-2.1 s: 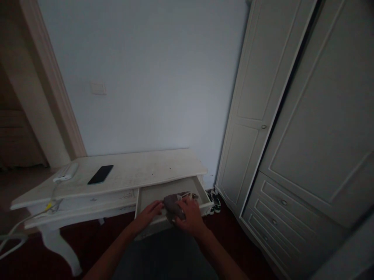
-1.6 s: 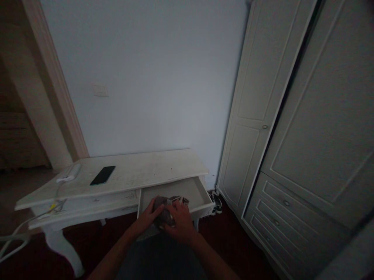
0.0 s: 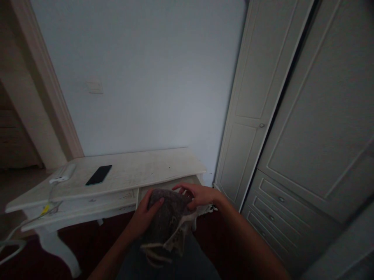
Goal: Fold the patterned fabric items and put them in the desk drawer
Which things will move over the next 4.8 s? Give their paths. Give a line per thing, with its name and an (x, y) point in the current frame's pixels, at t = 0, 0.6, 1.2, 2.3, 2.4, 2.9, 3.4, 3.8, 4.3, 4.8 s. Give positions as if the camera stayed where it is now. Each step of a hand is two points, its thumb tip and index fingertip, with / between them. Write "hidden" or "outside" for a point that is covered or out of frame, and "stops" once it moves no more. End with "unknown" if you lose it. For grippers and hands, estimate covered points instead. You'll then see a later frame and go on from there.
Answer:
brown patterned cloth: (167, 222) (170, 218) (175, 216) (151, 224) (149, 225) (151, 222) (150, 223) (147, 224) (145, 224) (141, 211)
left hand: (162, 197)/(159, 190) (159, 207)/(155, 195) (146, 217)/(152, 215) (126, 232)/(128, 229) (127, 236)/(129, 233) (131, 223)/(133, 224) (138, 224)/(131, 217) (137, 230)/(131, 213) (131, 215)/(127, 211) (145, 204)/(137, 206)
right hand: (187, 211)/(172, 191) (190, 194)/(183, 189) (166, 230)/(167, 211) (135, 228)/(138, 218) (131, 229)/(133, 219) (141, 248)/(133, 222) (141, 246)/(138, 219) (152, 217)/(159, 196) (147, 212)/(154, 201) (162, 209)/(165, 202)

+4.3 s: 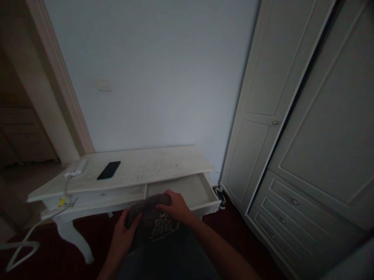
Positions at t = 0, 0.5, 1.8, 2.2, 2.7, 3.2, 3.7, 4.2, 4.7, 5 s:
brown patterned cloth: (153, 219) (148, 206) (157, 230) (158, 224) (199, 213) (197, 224) (150, 227) (160, 249) (160, 210) (164, 211)
white desk drawer: (181, 196) (181, 196) (181, 196) (181, 196) (181, 196) (181, 196) (177, 200) (179, 205) stops
left hand: (140, 210)/(135, 206) (152, 200)/(145, 201) (157, 224)/(166, 208) (164, 223)/(168, 213) (211, 212)/(206, 205) (206, 215)/(199, 211) (153, 229)/(159, 215) (158, 246)/(166, 235) (170, 220)/(172, 202) (160, 217)/(166, 213)
right hand: (155, 208)/(161, 197) (169, 205)/(172, 199) (178, 219)/(180, 205) (211, 204)/(211, 197) (217, 208)/(211, 196) (212, 205)/(205, 201) (209, 204)/(206, 202) (208, 227)/(205, 226) (202, 235)/(204, 226) (175, 225)/(173, 209)

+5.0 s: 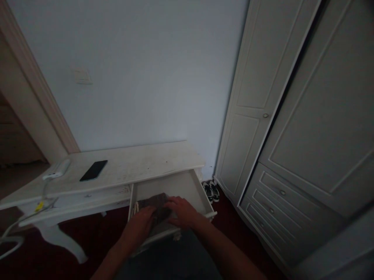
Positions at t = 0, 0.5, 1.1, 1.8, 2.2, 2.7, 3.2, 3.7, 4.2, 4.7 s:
brown patterned cloth: (154, 209) (163, 186) (157, 187) (163, 219) (181, 189) (155, 209) (184, 196) (152, 198) (172, 215) (171, 189)
left hand: (150, 216)/(157, 210) (146, 234)/(151, 234) (157, 239)/(155, 232) (157, 237)/(149, 218) (157, 236)/(148, 215) (158, 236)/(146, 211) (158, 233)/(148, 212) (158, 235)/(145, 211) (158, 234)/(146, 211) (159, 236)/(147, 214)
right hand: (165, 222)/(163, 206) (166, 194)/(165, 185) (154, 194)/(153, 184) (170, 226)/(158, 222) (181, 191)/(179, 183) (147, 219)/(144, 209) (185, 203)/(181, 191) (145, 205)/(147, 191) (176, 223)/(167, 213) (166, 190)/(172, 180)

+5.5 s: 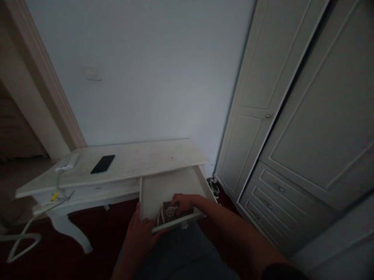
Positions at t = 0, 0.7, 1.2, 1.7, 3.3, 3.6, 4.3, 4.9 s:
brown patterned cloth: (171, 212) (188, 189) (161, 187) (174, 212) hidden (198, 183) (184, 188) (181, 186)
left hand: (161, 228)/(154, 224) (163, 228)/(164, 226) (162, 231)/(163, 229) (161, 231)/(164, 228) (163, 232)/(165, 223) (163, 233)/(164, 220) stops
right hand: (177, 216)/(170, 211) (187, 193)/(187, 181) (157, 193)/(160, 181) (180, 217)/(170, 210) unknown

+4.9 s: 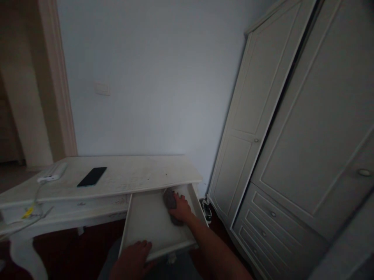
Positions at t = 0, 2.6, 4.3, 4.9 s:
brown patterned cloth: (173, 206) (143, 219) (195, 250) (165, 257)
left hand: (151, 263)/(150, 246) (152, 264)/(154, 252) (140, 254)/(146, 252) (133, 255)/(144, 238)
right hand: (170, 215)/(174, 194) (136, 214)/(135, 203) (202, 265)/(192, 256) (172, 277)/(162, 263)

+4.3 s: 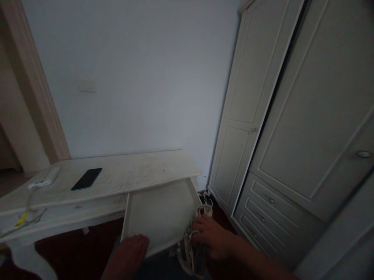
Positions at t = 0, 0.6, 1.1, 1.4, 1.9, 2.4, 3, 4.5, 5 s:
brown patterned cloth: (196, 241) (166, 250) (207, 224) (203, 226) (203, 223) (199, 212) (192, 185) (197, 193) (197, 194)
left hand: (142, 249)/(148, 246) (136, 251)/(146, 233) (135, 251)/(145, 238) (134, 249)/(144, 239) (134, 250)/(144, 238) (135, 252)/(145, 239) (136, 250)/(145, 240) stops
right hand: (203, 254)/(192, 247) (174, 267)/(164, 256) (209, 240)/(199, 228) (204, 245)/(197, 222) (204, 237)/(196, 220) (200, 219)/(195, 208) (190, 184)/(190, 179) (196, 190)/(193, 185) (196, 191)/(194, 186)

